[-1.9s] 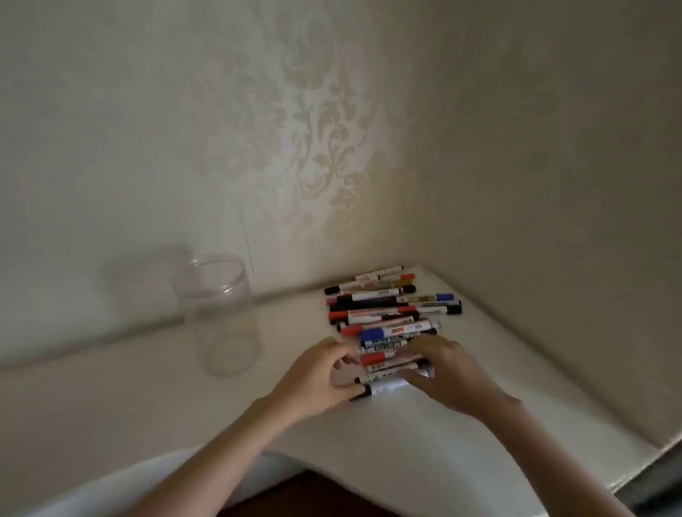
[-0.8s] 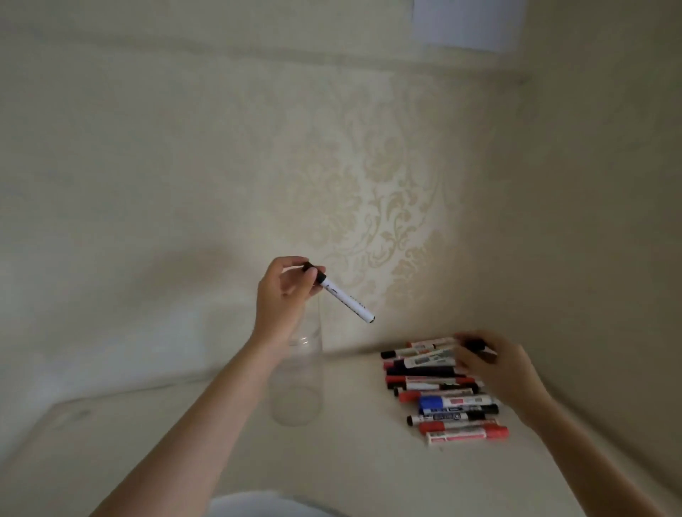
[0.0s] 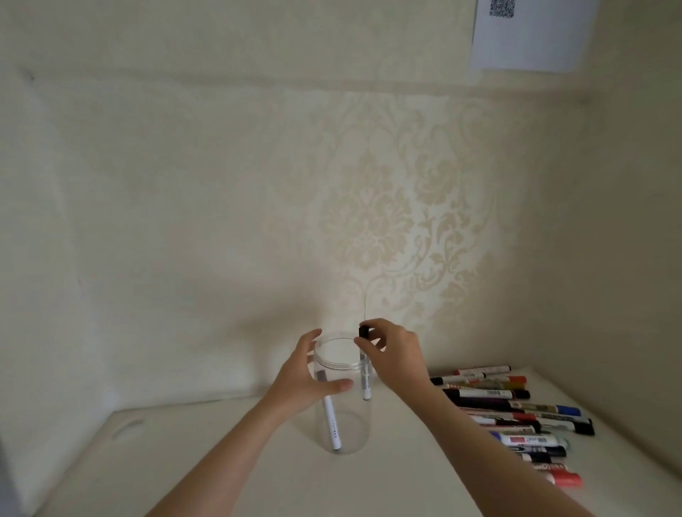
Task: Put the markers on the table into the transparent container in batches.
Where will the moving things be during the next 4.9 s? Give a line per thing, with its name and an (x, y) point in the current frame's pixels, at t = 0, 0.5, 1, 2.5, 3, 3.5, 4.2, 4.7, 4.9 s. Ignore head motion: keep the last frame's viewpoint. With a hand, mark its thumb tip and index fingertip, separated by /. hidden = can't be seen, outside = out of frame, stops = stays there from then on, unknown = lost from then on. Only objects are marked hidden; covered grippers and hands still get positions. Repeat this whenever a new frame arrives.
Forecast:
transparent plastic jar: (343, 394) (426, 390) (439, 391) stops
white marker with black cap: (365, 364) (458, 409) (458, 409) (458, 409) hidden hidden hidden hidden hidden
white marker with red cap: (518, 467) (518, 467) (523, 475) hidden (442, 410) hidden hidden hidden hidden
white marker with coral cap: (554, 479) (554, 479) (542, 489) hidden (427, 404) (427, 404) (427, 404) hidden hidden
black-capped marker with printed label: (512, 460) (512, 460) (512, 460) (512, 460) (531, 471) (513, 411) (424, 370) hidden hidden
pair of blue-capped and black-capped markers: (526, 442) (526, 442) (526, 442) (526, 442) (531, 462) (551, 435) (452, 338) (443, 385) (443, 385)
left hand: (353, 383)/(324, 330) (441, 381)/(406, 330) (507, 465)/(503, 439) (464, 355)/(463, 342) (509, 463)/(513, 439) (522, 417)/(512, 403) (430, 329)/(432, 323) (474, 356)/(482, 354) (507, 434)/(514, 411)
right hand: (357, 337)/(360, 327) (522, 439)/(514, 421) (536, 492)/(530, 468) (484, 338)/(491, 335) (530, 474)/(525, 447) (558, 460)/(552, 458) (457, 339)/(460, 336) (506, 338)/(502, 335) (536, 440)/(533, 410)

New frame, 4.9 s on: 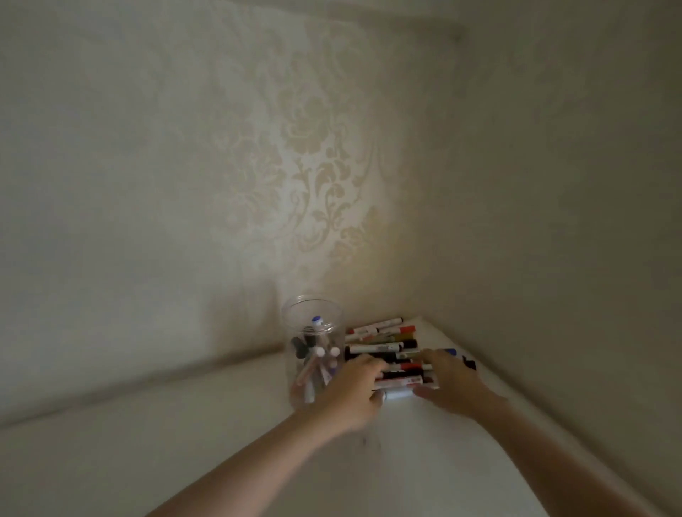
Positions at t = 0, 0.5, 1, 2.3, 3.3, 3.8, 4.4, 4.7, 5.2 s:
white marker with red cap and red label: (394, 382) (398, 392) (395, 326) (303, 373) stops
light-blue-tipped marker and dark red pen bunch: (403, 391) (415, 396) (426, 401) (337, 311) (327, 336) (327, 336) (327, 336) hidden hidden
white marker with dark green cap: hidden hidden hidden (387, 385) (387, 385) (399, 409) (315, 260) (287, 298) (297, 325)
white marker with black cap and black print: hidden hidden hidden (391, 377) (391, 377) (399, 395) (403, 270) (337, 297) (337, 306)
left hand: (384, 388)/(392, 364) (397, 392)/(400, 373) (401, 328)/(396, 320) (307, 308)/(313, 299) (367, 391)/(389, 360) (385, 399)/(401, 389) (294, 254)/(271, 250) (287, 274)/(275, 267) (294, 299)/(294, 302)
right hand: (413, 387)/(414, 358) (424, 407)/(423, 388) (437, 404)/(433, 390) (323, 291)/(333, 281) (404, 381)/(402, 370) (414, 394)/(414, 397) (439, 254)/(433, 246) (345, 262)/(341, 254) (332, 272)/(328, 264)

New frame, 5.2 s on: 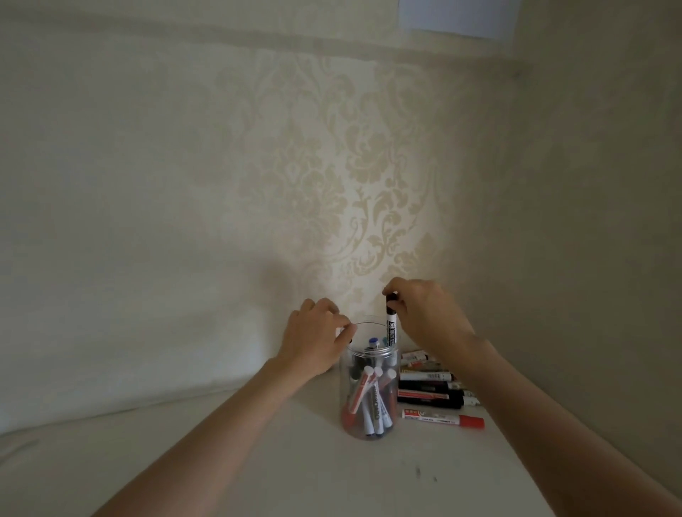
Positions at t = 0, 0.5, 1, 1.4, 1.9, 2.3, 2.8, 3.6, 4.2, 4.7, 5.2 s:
white marker with bright red cap: (442, 418) (442, 418) (442, 418) (449, 412) (383, 296) (356, 356) hidden hidden hidden hidden hidden
black marker with red and white label: (429, 399) (429, 399) (429, 399) (443, 381) (464, 355) (385, 315) (389, 328) (389, 355) hidden hidden hidden
pair of white markers with black caps: hidden hidden hidden hidden hidden hidden hidden hidden hidden (475, 398) (484, 421)
magenta marker: hidden hidden (428, 385) (428, 385) (428, 385) (428, 385) (428, 385) (428, 385) hidden hidden (452, 410)
left hand: (353, 321)/(350, 324) (370, 325)/(372, 319) (428, 433)/(445, 394) (468, 417)/(465, 412) (382, 286)/(372, 254) (357, 325)/(362, 311) (366, 333)/(365, 341) (378, 372)/(353, 319) (421, 353)/(426, 328) (431, 415)/(441, 364) (431, 414)/(447, 386)
right hand: (392, 297)/(386, 289) (400, 323)/(392, 314) (459, 426)/(458, 420) (485, 387)/(474, 403) (477, 357)/(479, 350) (396, 292)/(395, 285) (388, 301)/(387, 295) (381, 327)/(395, 329) (442, 377)/(438, 368) (486, 403)/(475, 366) (478, 429)/(481, 401)

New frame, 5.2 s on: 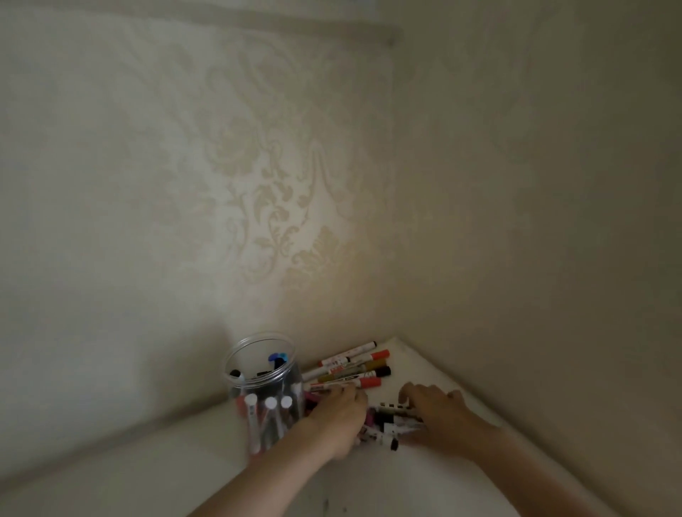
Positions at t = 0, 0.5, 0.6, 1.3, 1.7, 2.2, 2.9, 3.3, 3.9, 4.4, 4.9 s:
transparent plastic jar: (267, 397) (267, 397) (267, 397) (267, 397) (267, 397) (267, 397) (267, 397) (267, 397) (281, 446) (281, 440) (281, 440)
pair of black-capped and red-capped markers: (360, 431) (325, 330) (267, 293) (248, 337) (234, 339) (234, 350) (264, 383) (266, 384) (278, 411) (257, 422) (263, 422)
pair of white markers with black caps: (403, 423) (400, 431) (402, 421) (281, 307) (279, 317) (341, 314) (332, 379) (334, 384) (376, 432) (333, 393) (348, 395)
blue-capped marker with gold label: hidden hidden hidden (297, 292) (299, 300) (353, 280) (321, 343) (326, 345) (371, 389) (334, 350) (344, 351)
magenta marker: (369, 418) (351, 420) stops
left hand: (346, 428)/(363, 391) (336, 323)/(330, 308) (281, 283)/(266, 252) (253, 314)/(245, 288) (236, 315)/(225, 298) (239, 323)/(228, 310) (260, 363)/(273, 326) (267, 346)/(266, 344) (301, 384)/(307, 383) (274, 376)/(261, 388) (274, 386)/(271, 379)
right hand: (395, 434)/(400, 400) (398, 440)/(406, 430) (402, 427)/(409, 424) (273, 291)/(275, 285) (274, 299)/(278, 291) (332, 286)/(337, 283) (304, 362)/(313, 376) (301, 365)/(315, 376) (346, 402)/(358, 409) (296, 368)/(315, 377) (316, 357)/(335, 377)

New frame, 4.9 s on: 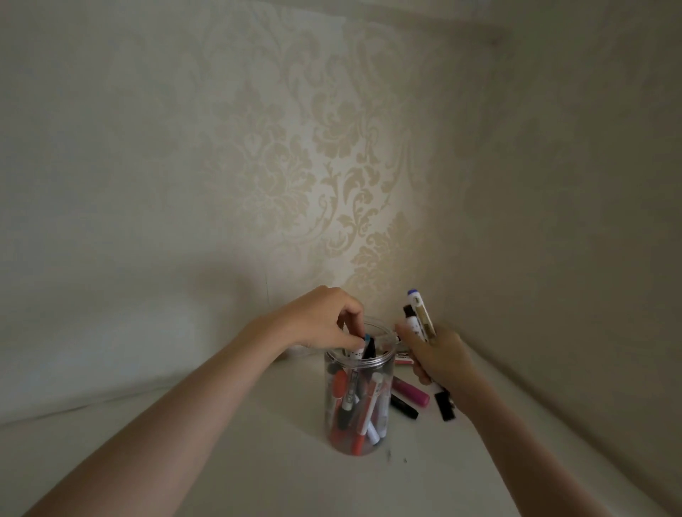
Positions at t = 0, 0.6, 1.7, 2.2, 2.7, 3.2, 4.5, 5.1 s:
pair of black-capped and red-capped markers: (354, 373) (351, 374) (338, 324) (359, 342) (369, 340) (376, 338) hidden hidden
pair of white markers with black caps: (428, 362) (445, 422) (451, 419) stops
blue-capped marker with gold label: (425, 325) (435, 424) (447, 437) (447, 437) (447, 437) (447, 437) (447, 437) (437, 434)
left hand: (364, 345)/(362, 339) (360, 334)/(362, 333) (347, 286)/(348, 281) (370, 302)/(368, 297) (341, 344)/(334, 350) (343, 361)/(332, 359) (374, 353)/(366, 368) (381, 355)/(375, 373)
right hand: (396, 327)/(412, 347) (418, 432)/(429, 401) (341, 346)/(348, 336) (335, 323)/(357, 324) (360, 316)/(383, 335) (365, 317)/(377, 327) (371, 330)/(372, 334) (420, 431)/(417, 411)

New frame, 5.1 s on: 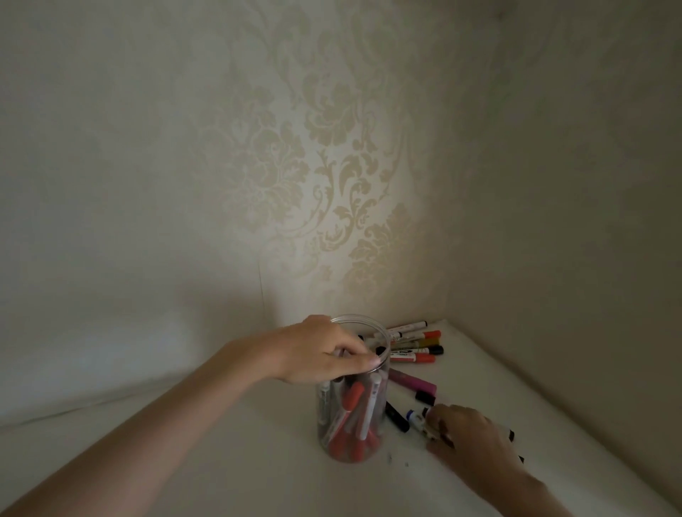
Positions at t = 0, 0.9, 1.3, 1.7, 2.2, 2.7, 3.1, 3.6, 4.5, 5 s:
transparent plastic jar: (353, 394) (353, 394) (353, 394) (353, 394) (353, 394) (353, 394) (353, 394) (353, 394) (364, 394) (363, 408)
pair of white markers with black caps: (456, 422) (456, 422) (456, 422) (456, 422) (451, 444) (457, 354) (387, 303) (359, 312) (390, 320) (397, 326)
blue-capped marker with gold label: (441, 437) (362, 322) (359, 351) hidden hidden hidden hidden hidden hidden hidden
left hand: (380, 356)/(374, 375) (347, 336)/(360, 344) (346, 328)/(352, 329) (351, 320)/(361, 322) (362, 333)/(363, 333) (344, 314)/(351, 312) (347, 327)/(343, 335) (349, 330)/(346, 335) (358, 362)/(362, 330) (363, 358)/(362, 365)
right hand: (423, 434)/(420, 412) (353, 303)/(349, 273) (355, 315)/(358, 296) (443, 410)/(452, 390) (430, 456)/(436, 411) (453, 361)/(459, 367) (386, 302)/(396, 299) (352, 321)/(368, 307) (368, 335)/(394, 333) (376, 355)/(407, 344)

